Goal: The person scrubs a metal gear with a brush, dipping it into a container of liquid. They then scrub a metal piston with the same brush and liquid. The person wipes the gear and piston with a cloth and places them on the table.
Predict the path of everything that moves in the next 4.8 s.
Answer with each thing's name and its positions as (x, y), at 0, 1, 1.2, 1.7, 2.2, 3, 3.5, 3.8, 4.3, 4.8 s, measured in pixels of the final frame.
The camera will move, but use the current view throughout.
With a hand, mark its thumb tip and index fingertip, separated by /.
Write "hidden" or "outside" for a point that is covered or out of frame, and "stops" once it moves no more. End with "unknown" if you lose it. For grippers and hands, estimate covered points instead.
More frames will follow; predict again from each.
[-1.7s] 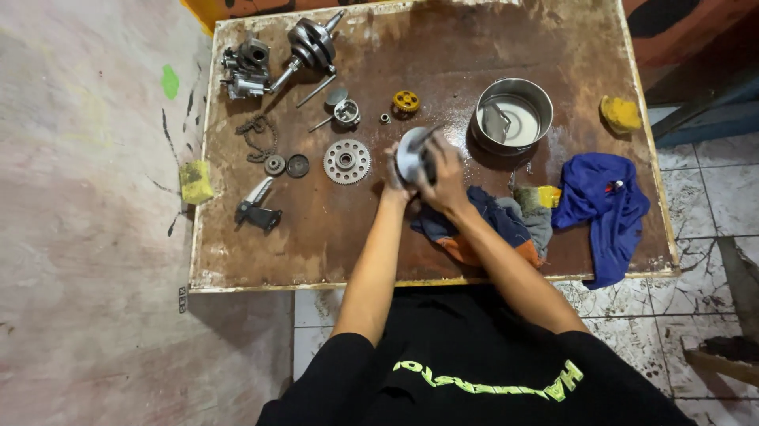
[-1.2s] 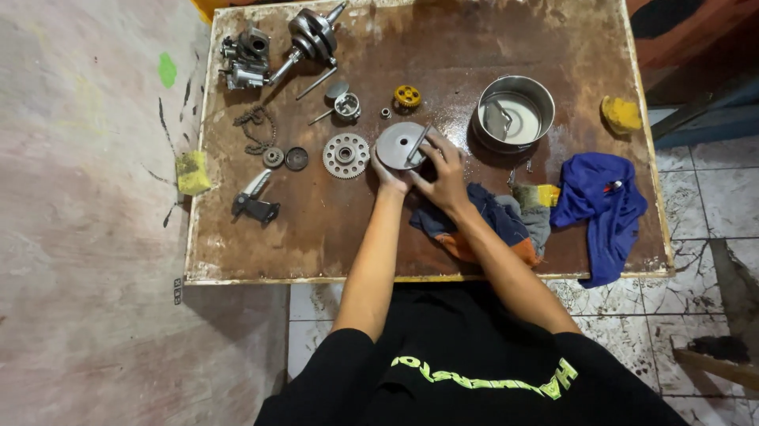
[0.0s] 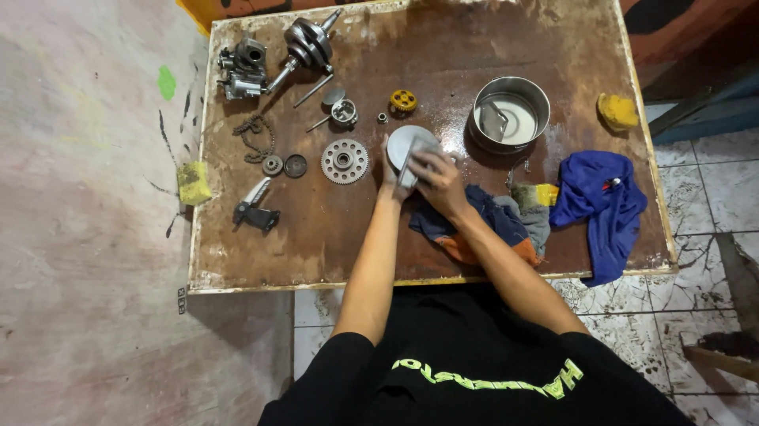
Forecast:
round silver metal pulley disc: (412, 149) (413, 159) (419, 162) (420, 157) (415, 153) (413, 166) (407, 163) (411, 162) (407, 150) (403, 147)
gray folded scrubbing pad: (414, 164) (413, 156) (414, 160) (409, 165) (417, 159) (417, 156) (421, 157) (421, 155) (411, 153) (405, 145)
left hand: (383, 137)/(417, 133) (387, 144)/(421, 137) (390, 145)/(421, 137) (398, 140)/(430, 143) (388, 138)/(421, 135) (411, 150)/(426, 140) (393, 148)/(418, 140) (411, 148)/(423, 134) (402, 145)/(415, 134) (400, 141)/(418, 130)
right hand: (412, 183)/(412, 159) (404, 183)/(416, 145) (403, 180)/(411, 142) (405, 183)/(408, 152) (416, 179)/(413, 153) (409, 179)/(408, 152) (414, 171)/(421, 140) (417, 166)/(416, 144) (405, 183)/(402, 157) (400, 180)/(400, 146)

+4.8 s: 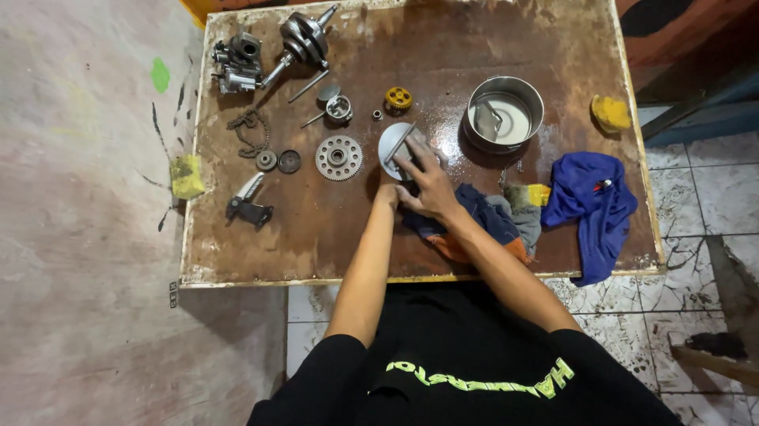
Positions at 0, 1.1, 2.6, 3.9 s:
gray folded scrubbing pad: (404, 149) (402, 156) (409, 166) (404, 176)
left hand: (399, 145)/(418, 134) (402, 155)/(413, 147) (404, 142)/(416, 141) (353, 162)/(372, 157)
right hand: (399, 184)/(400, 149) (400, 186)/(402, 153) (406, 181)/(407, 158) (408, 194)/(401, 181)

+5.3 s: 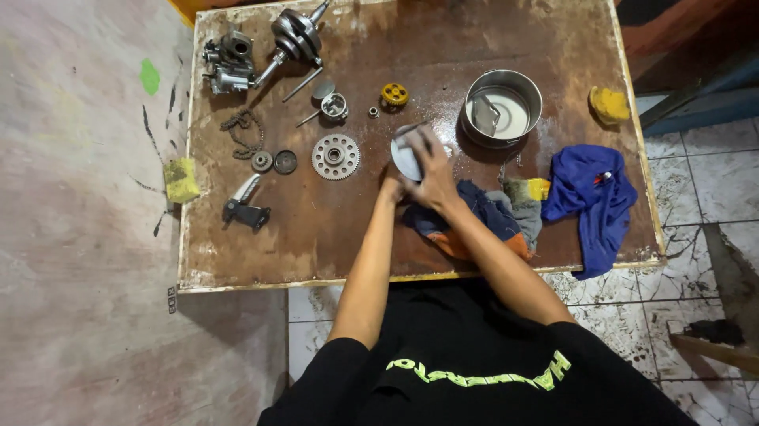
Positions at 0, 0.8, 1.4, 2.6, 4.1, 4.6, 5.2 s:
round silver metal pulley disc: (410, 153) (409, 158) (400, 146) (400, 141) (413, 149) (416, 138) (414, 146)
gray folded scrubbing pad: (413, 144) (403, 158) (502, 116) (505, 78) (416, 147) (423, 137) (414, 144)
left hand: (409, 154)/(417, 152) (400, 152)/(419, 148) (395, 147)/(408, 143) (396, 141)/(408, 137) (399, 132)/(411, 126) (406, 140)/(417, 130) (407, 148)/(415, 135)
right hand: (396, 183)/(401, 141) (399, 184)/(402, 155) (497, 115)/(500, 102) (518, 63)/(515, 63) (406, 164)/(412, 131) (414, 150)/(416, 120) (406, 159)/(409, 127)

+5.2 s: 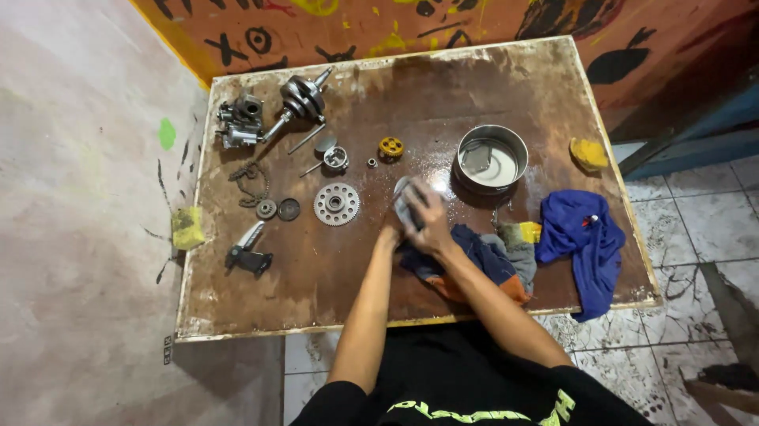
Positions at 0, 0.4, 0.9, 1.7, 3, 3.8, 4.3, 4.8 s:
round silver metal pulley disc: (409, 202) (401, 199) (394, 197) (387, 197) (397, 198) (405, 201) (409, 203) (413, 202)
gray folded scrubbing pad: (409, 204) (402, 202) (393, 212) (397, 219) (406, 200) (399, 208) (406, 201) (419, 196)
left hand: (402, 205)/(410, 192) (397, 200)/(408, 192) (392, 198)/(406, 194) (384, 194)/(396, 190) (392, 200)/(406, 194) (399, 201)/(410, 194) stops
right hand: (402, 217)/(404, 187) (398, 223)/(397, 195) (395, 234)/(394, 205) (396, 229)/(393, 206) (397, 224)/(398, 190) (400, 228)/(400, 192) (405, 221)/(412, 183) (410, 214)/(418, 182)

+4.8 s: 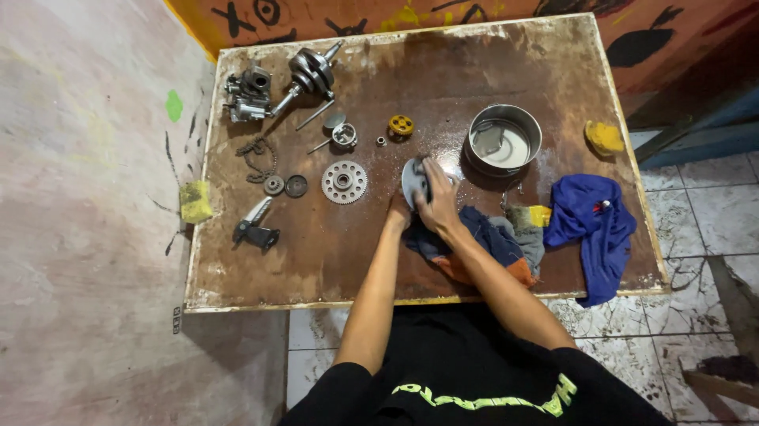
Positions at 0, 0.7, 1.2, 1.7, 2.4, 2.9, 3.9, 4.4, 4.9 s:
round silver metal pulley disc: (416, 183) (413, 176) (402, 179) (393, 182) (404, 182) (406, 183) (411, 182) (400, 184) (411, 181)
gray folded scrubbing pad: (422, 175) (399, 191) (399, 197) (410, 195) (402, 193) (394, 195) (413, 176) (411, 185) (394, 203)
left hand: (407, 182)/(417, 175) (400, 181)/(415, 178) (394, 180)/(406, 171) (394, 179)/(404, 175) (402, 184)/(405, 192) (407, 186)/(418, 183) (408, 190)/(414, 180) (404, 187)/(407, 176) (408, 199)/(417, 192)
right hand: (412, 194)/(422, 161) (402, 209)/(400, 175) (404, 210)/(399, 182) (409, 202)/(408, 179) (402, 207)/(399, 177) (397, 213)/(397, 180) (406, 196)/(407, 168) (403, 204)/(402, 180) (399, 232)/(390, 197)

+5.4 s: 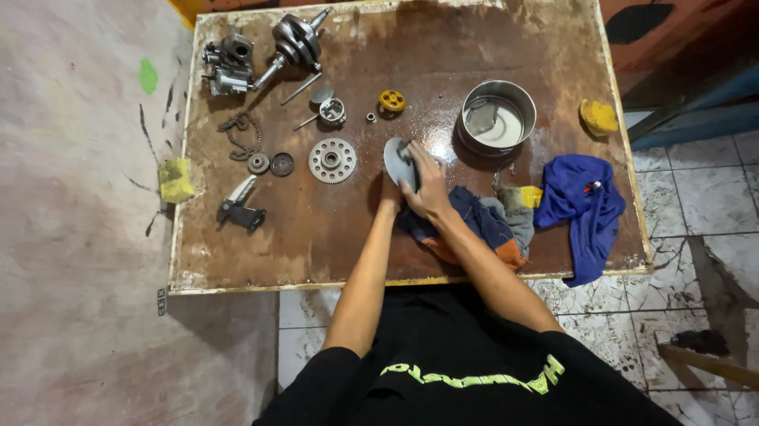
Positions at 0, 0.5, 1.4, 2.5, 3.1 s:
round silver metal pulley disc: (401, 164) (393, 155) (406, 176) outside outside
gray folded scrubbing pad: (409, 160) (397, 158) (413, 144) outside outside
left hand: (398, 172)/(406, 162) (397, 170)/(401, 161) (391, 175)/(404, 166) outside outside
right hand: (397, 183)/(405, 146) (390, 187)/(393, 152) (391, 169)/(399, 129) outside outside

